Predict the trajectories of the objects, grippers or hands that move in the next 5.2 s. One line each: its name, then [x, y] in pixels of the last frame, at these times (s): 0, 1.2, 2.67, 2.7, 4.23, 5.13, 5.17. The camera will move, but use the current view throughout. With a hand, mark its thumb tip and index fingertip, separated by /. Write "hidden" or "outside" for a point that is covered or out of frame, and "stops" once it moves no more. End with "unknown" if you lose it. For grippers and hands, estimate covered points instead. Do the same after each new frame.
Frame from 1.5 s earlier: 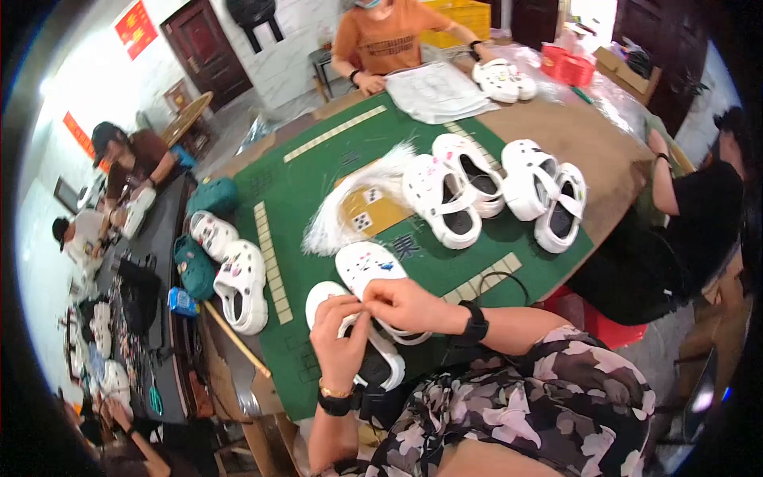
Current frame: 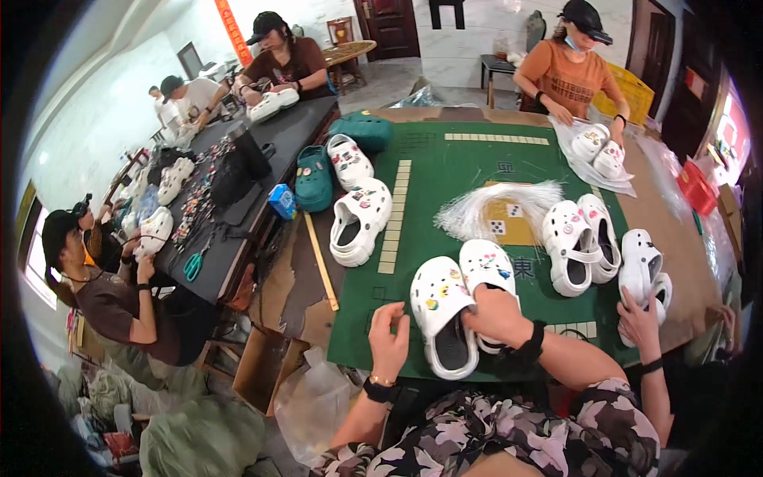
white clog with planet and pink charms: [360, 221] [443, 313] [441, 320] [441, 320] [478, 290] [497, 307] [497, 307]
white clog with planet and red charms: [349, 161] [349, 161] [425, 249] [429, 255] [441, 287] [449, 272] [449, 272]
white clog with yellow charms: [444, 315] [618, 219] stops
white clog with blue charms: [490, 286] [632, 240] stops
left hand: [404, 317]/[401, 306] [410, 294]/[417, 284] [407, 233]/[386, 215] [415, 246]/[394, 227] [431, 332]/[436, 304] [465, 349]/[456, 301] [462, 351]/[454, 302]
right hand: [466, 312]/[480, 300] [520, 309]/[519, 294] [511, 323]/[511, 310] [512, 322]/[511, 310] [471, 315]/[474, 310] [628, 282]/[629, 279] [653, 260]/[654, 257]

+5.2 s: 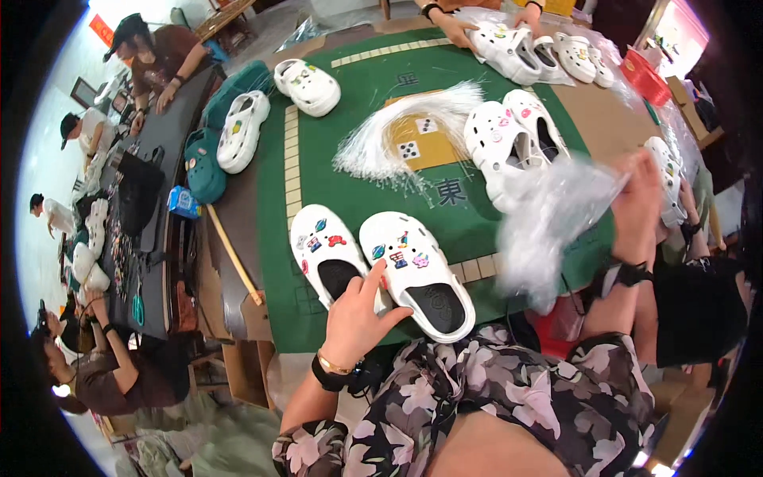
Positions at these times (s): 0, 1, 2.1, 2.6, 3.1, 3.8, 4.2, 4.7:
white clog with planet and pink charms: [416, 273] [404, 261] [393, 262] [397, 254] stops
white clog with planet and red charms: [333, 258] [337, 273] [323, 277] [330, 270] [334, 269] [333, 274] [339, 273] [341, 277]
clear plastic bag: [551, 227] [623, 230] stops
thin white plastic tie: hidden hidden [436, 142] [453, 131] [452, 175] [447, 258] [474, 311] [491, 293]
left hand: [407, 310]/[383, 257] [372, 316]/[360, 303] [399, 278]/[387, 257] [398, 281]/[387, 261] [395, 280]/[386, 260] [339, 293]/[323, 270] [325, 296]/[320, 281] [354, 302]/[342, 282]
right hand: [629, 177]/[630, 172] [430, 268]/[421, 246] [447, 148]/[450, 147] [465, 138]/[468, 140] [494, 107]/[494, 108] [456, 304]/[455, 303] [482, 325]/[485, 324] [488, 327]/[494, 321]

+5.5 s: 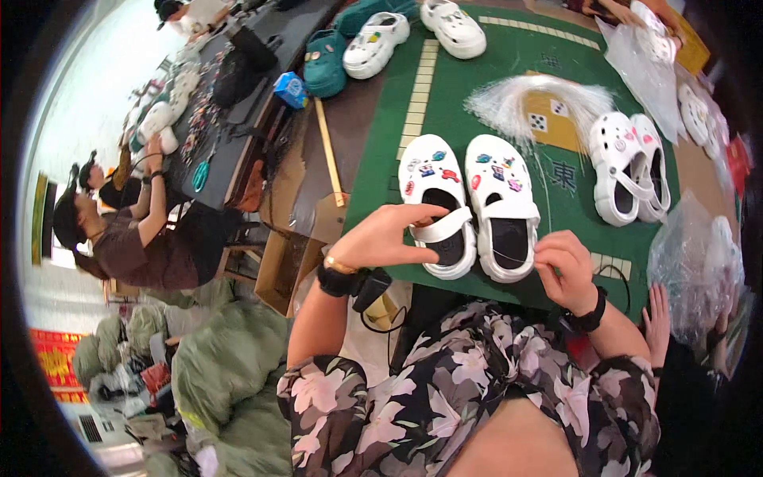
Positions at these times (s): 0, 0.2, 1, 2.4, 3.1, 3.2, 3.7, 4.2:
thin white plastic tie: [533, 250] [533, 253] [492, 260] [485, 231] [524, 203] [513, 201] [495, 192] [485, 195]
left hand: [435, 260]/[446, 214] [441, 260]/[454, 212] [455, 261]/[446, 247] [492, 198]/[488, 201] [508, 208]/[507, 206] [510, 212]/[508, 209] [472, 177]/[480, 186] [468, 188]/[473, 187]
right hand: [536, 261]/[541, 258] [534, 266]/[539, 262] [497, 274]/[501, 267] [490, 277]/[494, 272] [535, 206]/[534, 191] [526, 204]/[524, 191] [520, 197]/[513, 192] [502, 199]/[498, 196]

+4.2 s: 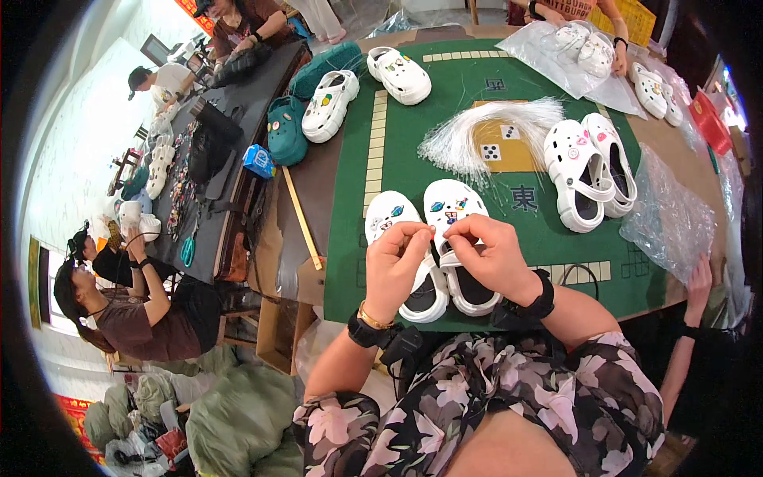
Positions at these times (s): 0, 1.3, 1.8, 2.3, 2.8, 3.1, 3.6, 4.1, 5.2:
thin white plastic tie: [439, 236] [440, 239] [434, 239] [438, 246] [438, 252] [439, 252] [439, 237] [435, 238] hidden
left hand: [422, 233]/[428, 231] [437, 245]/[433, 244] [429, 244]/[425, 235] [431, 252]/[428, 244] [431, 255]/[429, 249] [430, 258]/[431, 251] [432, 263]/[433, 256] [382, 251]/[349, 196] unknown
right hand: [455, 237]/[450, 235] [451, 241]/[450, 240] [447, 248]/[445, 240] [445, 252]/[445, 245] [446, 253]/[447, 249] [447, 255]/[448, 250] [447, 261]/[449, 252] [480, 249]/[481, 231] [438, 274]/[445, 248]

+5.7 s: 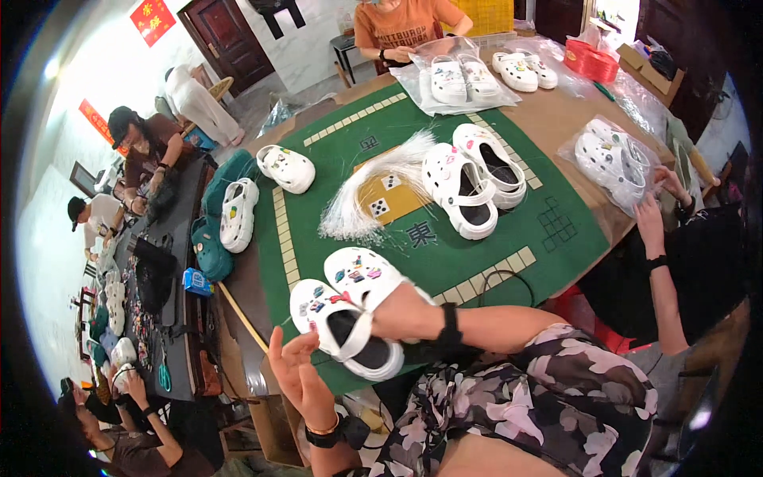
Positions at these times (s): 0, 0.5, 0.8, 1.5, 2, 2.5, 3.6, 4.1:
white clog with planet and pink charms: [372, 286] [586, 150] [584, 189] hidden hidden hidden [582, 200] [582, 200]
white clog with planet and red charms: [343, 329] [552, 164] [547, 175] hidden hidden hidden [539, 183] [539, 183]
white clog with green lettering charm: [286, 168] [286, 168] [286, 168] [286, 168] [292, 164] [272, 217] [381, 298] [383, 301]
white clog with green and yellow charms: [238, 213] [238, 213] [238, 213] [238, 213] [238, 213] [236, 213] [342, 338] [343, 331]
left hand: [298, 359]/[271, 326] [291, 332]/[271, 312] [322, 317]/[313, 301] [294, 281]/[295, 276] [300, 284]/[298, 278] [303, 284]/[298, 277] [306, 333]/[295, 320] [337, 345]/[308, 329]
right hand: [360, 316]/[353, 293] [588, 174]/[594, 170] [573, 212]/[582, 205] [331, 184]/[309, 169] [290, 159]/[274, 149] [247, 205]/[250, 193] [358, 334]/[359, 319] [433, 303]/[423, 299]

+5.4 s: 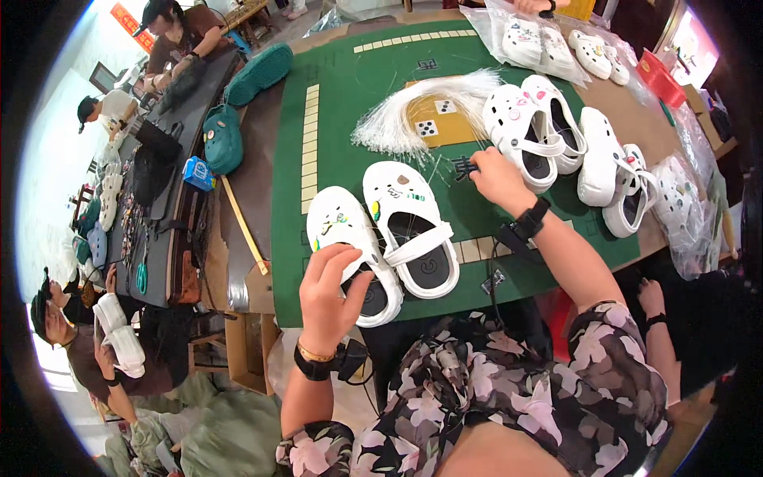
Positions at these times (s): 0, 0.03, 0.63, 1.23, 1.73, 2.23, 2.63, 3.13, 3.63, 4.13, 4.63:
thin white plastic tie: [459, 167] [458, 167] [469, 183] [502, 218] [487, 264] [433, 296] [402, 299] [352, 284] [338, 273] [394, 290] [416, 247]
left hand: [358, 275]/[350, 252] [362, 278]/[355, 255] [373, 312]/[368, 298] [408, 304]/[404, 284] [437, 308]/[437, 285] [419, 308]/[417, 302] [311, 289]/[307, 281] [322, 269]/[322, 260] [260, 260]/[272, 254] [313, 222]/[323, 226] [406, 220]/[404, 222]
right hand: [472, 176]/[474, 165] [472, 176]/[474, 166] [487, 190]/[477, 169] [518, 207]/[512, 196] [511, 244]/[512, 238] [452, 293]/[450, 288] [420, 299]/[426, 298] [367, 282]/[377, 281] [398, 286]/[402, 284] [457, 296]/[457, 289] [440, 287]/[435, 280]

